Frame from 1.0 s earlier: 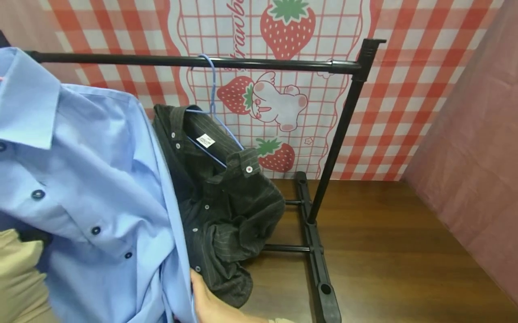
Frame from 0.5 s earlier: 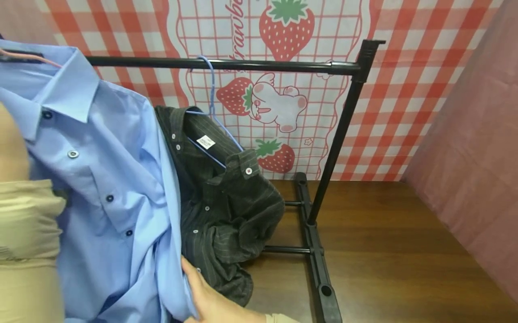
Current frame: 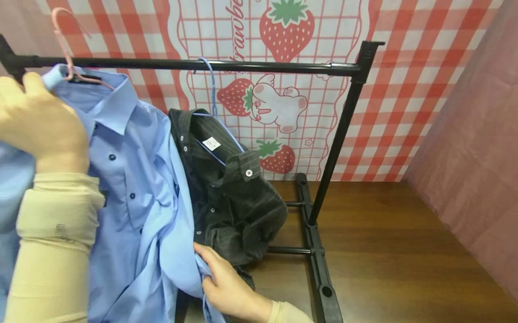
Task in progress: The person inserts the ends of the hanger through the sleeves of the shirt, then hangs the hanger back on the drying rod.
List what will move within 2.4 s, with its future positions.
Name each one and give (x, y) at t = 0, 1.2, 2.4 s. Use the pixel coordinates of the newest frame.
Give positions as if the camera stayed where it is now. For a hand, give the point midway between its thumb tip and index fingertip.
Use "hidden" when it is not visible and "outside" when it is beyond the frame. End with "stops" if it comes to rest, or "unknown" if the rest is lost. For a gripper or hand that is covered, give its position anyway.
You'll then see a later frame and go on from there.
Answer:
light blue shirt on a pink hanger: (125, 188) (168, 201) (194, 203)
left hand: (47, 86) (131, 135) (187, 205)
right hand: (205, 258) (221, 245) (211, 270)

